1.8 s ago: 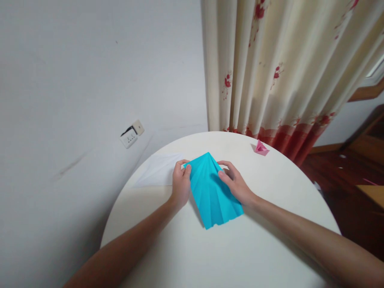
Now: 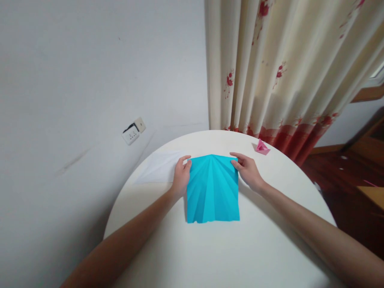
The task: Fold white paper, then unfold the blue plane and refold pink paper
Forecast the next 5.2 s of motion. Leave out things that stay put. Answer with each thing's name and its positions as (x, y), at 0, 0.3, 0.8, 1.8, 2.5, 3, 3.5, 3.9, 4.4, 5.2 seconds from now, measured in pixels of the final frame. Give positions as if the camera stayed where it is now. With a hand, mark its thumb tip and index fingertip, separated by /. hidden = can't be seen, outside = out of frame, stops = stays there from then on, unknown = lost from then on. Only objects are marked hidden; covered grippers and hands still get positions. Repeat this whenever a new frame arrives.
blue paper sheet: (212, 189) (217, 192) (221, 188) (218, 182) (216, 188) (202, 179) (161, 168) (161, 170) (167, 170) (160, 166)
left hand: (193, 160)/(192, 159) (197, 161)/(199, 166) (197, 165)/(200, 165) (199, 164)/(200, 158) (202, 168)/(205, 164) (192, 161)/(191, 153) (151, 155)/(151, 147) (174, 162)/(173, 154) (165, 161)/(164, 154) (161, 141)/(156, 133)
right hand: (231, 160)/(229, 157) (232, 161)/(233, 167) (237, 159)/(233, 158) (231, 163)/(230, 152) (232, 166)/(226, 163) (220, 166)/(217, 154) (176, 159)/(174, 149) (178, 159)/(175, 150) (170, 161)/(175, 152) (218, 147)/(219, 138)

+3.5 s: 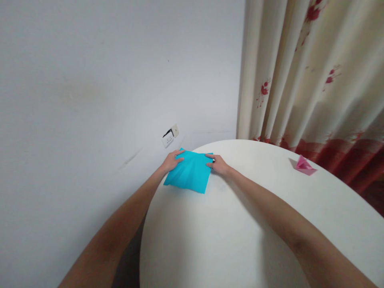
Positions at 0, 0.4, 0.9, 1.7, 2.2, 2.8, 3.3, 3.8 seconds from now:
pink origami paper: (305, 166) (305, 166) (305, 166) (305, 166) (291, 162) (248, 181) (246, 180) (238, 169)
left hand: (184, 158)/(185, 151) (203, 167)/(202, 160) (194, 165)/(194, 158) (195, 146)/(191, 139) (253, 182)/(256, 178) (249, 183)/(249, 176) (245, 179)/(243, 181) (230, 164)/(227, 169)
right hand: (206, 164)/(204, 155) (207, 165)/(204, 156) (199, 165)/(203, 158) (251, 158)/(251, 149) (294, 164)/(292, 163) (252, 185)/(250, 186) (249, 189)/(251, 188) (247, 185)/(250, 188)

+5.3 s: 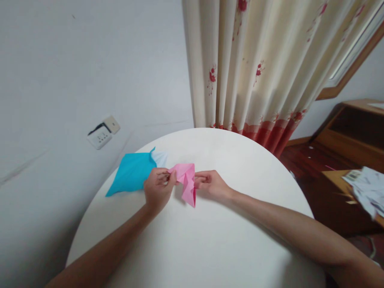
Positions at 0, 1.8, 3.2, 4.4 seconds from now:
pink origami paper: (187, 181) (192, 167) (199, 165) (186, 172)
right hand: (192, 185)/(187, 183) (206, 172)/(205, 178) unknown

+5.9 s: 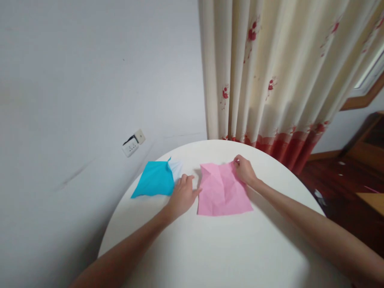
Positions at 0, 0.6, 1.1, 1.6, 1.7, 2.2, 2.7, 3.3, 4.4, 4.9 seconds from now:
blue paper sheet: (155, 178) (155, 178) (155, 178) (145, 186) (136, 175) (147, 178) (159, 179) (163, 191) (155, 182) (154, 185)
left hand: (201, 187)/(199, 184) (215, 188)/(216, 176) (197, 177)/(200, 173) (164, 162)/(161, 168) (149, 157)/(149, 160) (138, 164)/(139, 152) (150, 170)/(149, 160) (152, 171)/(158, 170) (159, 165)/(160, 157) (166, 175)/(168, 167)
right hand: (236, 162)/(234, 163) (216, 187)/(217, 175) (224, 184)/(226, 171) (229, 161)/(225, 157) (221, 158)/(218, 155) (165, 160)/(159, 162) (177, 157)/(179, 164) (177, 165)/(182, 171) (178, 163)/(178, 166) (164, 172)/(167, 168)

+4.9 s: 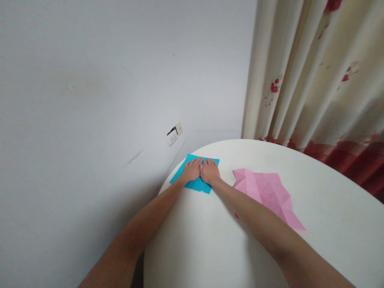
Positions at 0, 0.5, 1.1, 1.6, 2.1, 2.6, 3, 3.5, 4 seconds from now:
blue paper sheet: (196, 176) (198, 173) (214, 189) stops
pink origami paper: (265, 197) (265, 197) (269, 199) (275, 201) (277, 202) (221, 170) (193, 169) (197, 173) (198, 171)
left hand: (201, 167)/(203, 159) (193, 161)/(190, 155) (243, 199)/(242, 187) (249, 191)/(248, 179) (252, 192)/(252, 182) (205, 158)/(205, 151) (188, 164)/(188, 157) (199, 171)/(204, 165) (199, 164)/(197, 157)
right hand: (200, 164)/(203, 160) (208, 165)/(217, 157) (251, 197)/(246, 180) (250, 199)/(249, 184) (252, 199)/(253, 184) (250, 201)/(249, 189) (251, 202)/(248, 190) (203, 171)/(202, 162) (210, 164)/(216, 155)

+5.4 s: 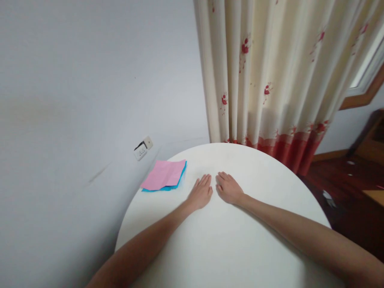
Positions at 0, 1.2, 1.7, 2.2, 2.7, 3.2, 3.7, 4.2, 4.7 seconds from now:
pink origami paper: (164, 174) (162, 176) (169, 172) (221, 194) (221, 200) (220, 201) (218, 200) (216, 193) (214, 193)
left hand: (211, 188)/(213, 178) (171, 189)/(175, 172) (167, 176)/(170, 170) (228, 213)/(222, 192) (213, 200)/(216, 190) (211, 204)/(216, 189) (215, 199)/(216, 186) (211, 189)/(207, 177) (212, 187)/(215, 177)
right hand: (218, 185)/(216, 177) (216, 194)/(213, 186) (216, 195)/(212, 185) (237, 171)/(233, 163) (218, 193)/(222, 181) (218, 193)/(214, 182) (218, 197)/(214, 184) (221, 184)/(223, 173) (219, 184)/(216, 171)

